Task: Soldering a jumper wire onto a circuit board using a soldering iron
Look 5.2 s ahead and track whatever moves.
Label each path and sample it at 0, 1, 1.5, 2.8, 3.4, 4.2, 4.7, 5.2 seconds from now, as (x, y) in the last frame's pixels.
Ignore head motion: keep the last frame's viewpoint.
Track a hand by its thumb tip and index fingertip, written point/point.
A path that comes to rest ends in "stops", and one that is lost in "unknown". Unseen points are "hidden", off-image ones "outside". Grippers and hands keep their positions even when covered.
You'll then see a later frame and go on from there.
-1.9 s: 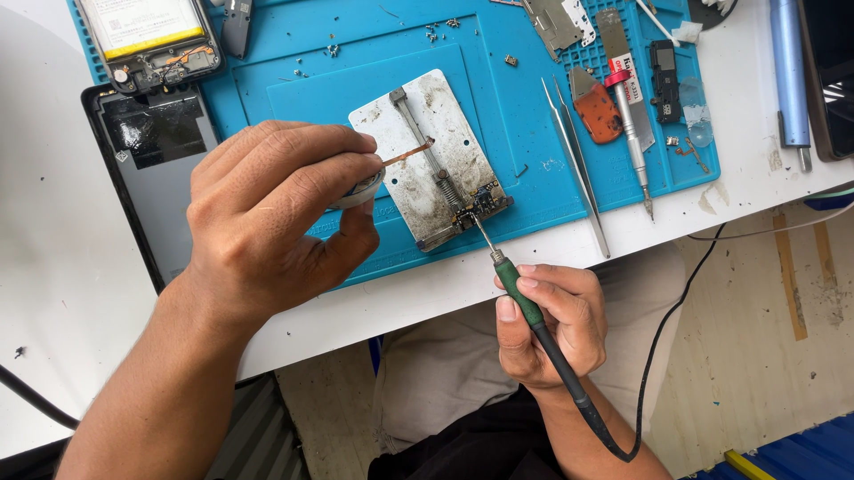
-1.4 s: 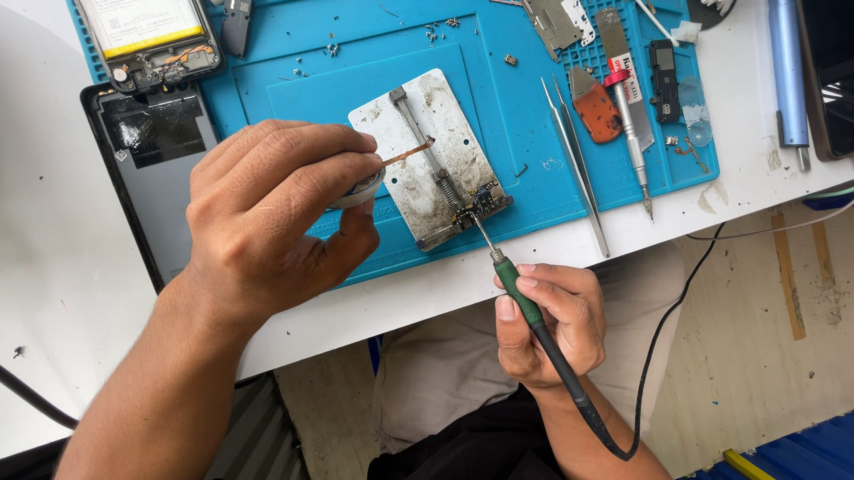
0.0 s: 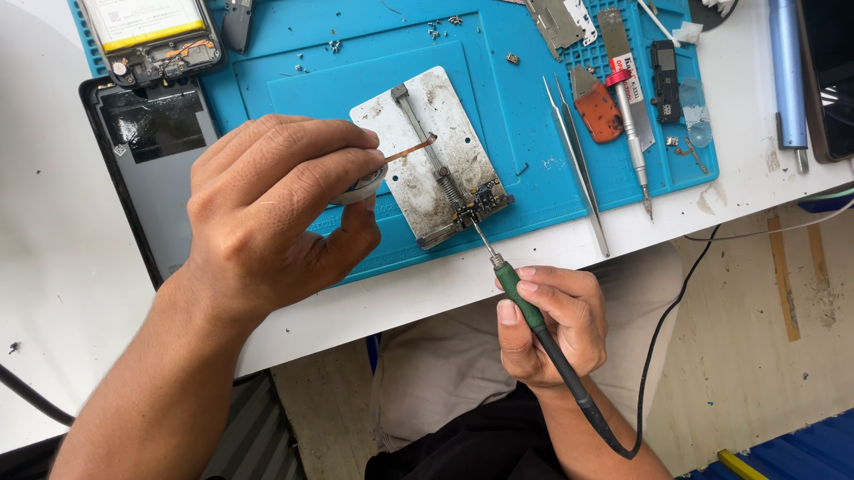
green-handled soldering iron: (539, 328) (542, 328) (550, 340) (572, 299) (571, 293) (608, 309) (649, 337) (723, 345)
small spool of copper solder wick: (363, 184) (363, 187) (339, 190) (339, 216) hidden hidden (229, 110) (238, 106)
left hand: (348, 172)/(372, 165) (349, 170)/(374, 166) (353, 194)/(365, 174) (357, 218)/(356, 207) (370, 250)/(383, 233) unknown
right hand: (512, 303)/(527, 288) (516, 304)/(529, 291) (524, 312)/(534, 296) (556, 260)/(568, 242) (547, 260)/(567, 243) (580, 276)/(597, 250) (601, 305)/(621, 277) unknown

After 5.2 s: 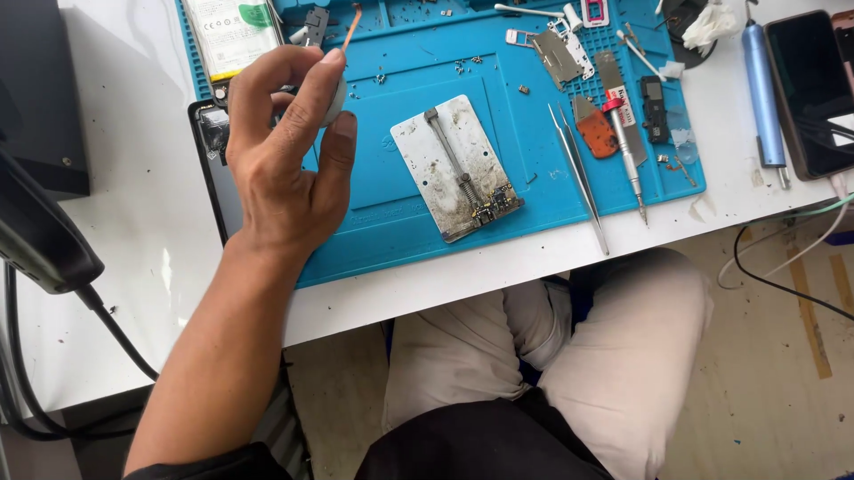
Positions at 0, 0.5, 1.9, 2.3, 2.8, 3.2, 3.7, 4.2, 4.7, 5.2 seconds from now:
green-handled soldering iron: (705, 306) (764, 318) (539, 307) stops
small spool of copper solder wick: (331, 101) (357, 113) (384, 137) stops
left hand: (339, 105)/(334, 59) (361, 116)/(362, 73) (379, 139)/(393, 106) stops

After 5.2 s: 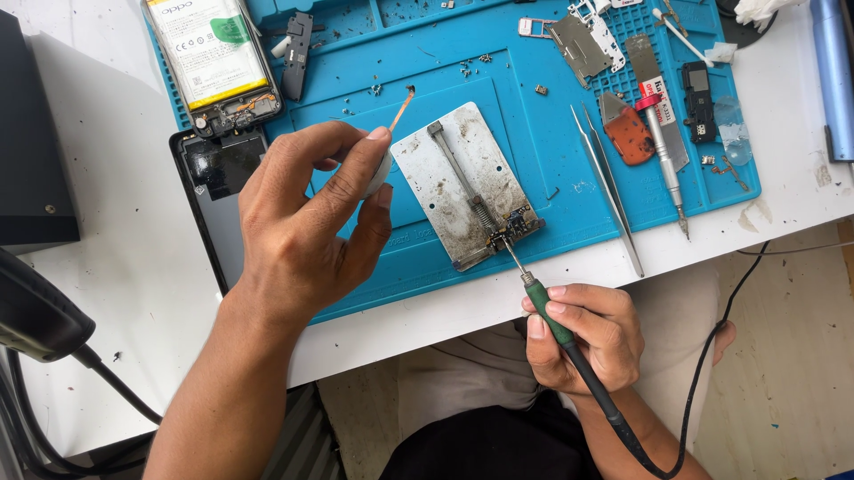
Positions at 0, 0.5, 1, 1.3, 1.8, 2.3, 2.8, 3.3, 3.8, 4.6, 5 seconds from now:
green-handled soldering iron: (568, 344) (570, 347) (594, 345) (585, 349) (576, 347) (576, 347) (576, 347) (574, 346) (575, 346) (621, 398) (656, 405)
small spool of copper solder wick: (378, 173) (378, 172) (374, 162) (371, 163) (374, 169) (376, 169) (378, 172) (379, 174) (377, 174) (338, 67) outside
left hand: (372, 176)/(383, 141) (371, 173)/(382, 140) (369, 166)/(384, 134) (369, 167)/(381, 138) (369, 167)/(384, 143) (373, 169)/(388, 146) (373, 170)/(387, 146) (373, 173)/(388, 150) (374, 171)/(388, 148) (348, 73)/(331, 77) outside
right hand: (540, 319)/(554, 310) (542, 322)/(556, 312) (565, 317)/(576, 309) (553, 317)/(565, 308) (546, 316)/(557, 305) (545, 316)/(556, 306) (544, 315)/(557, 307) (543, 313)/(558, 307) (543, 315)/(557, 307) (598, 372)/(605, 362) (628, 381)/(634, 371)

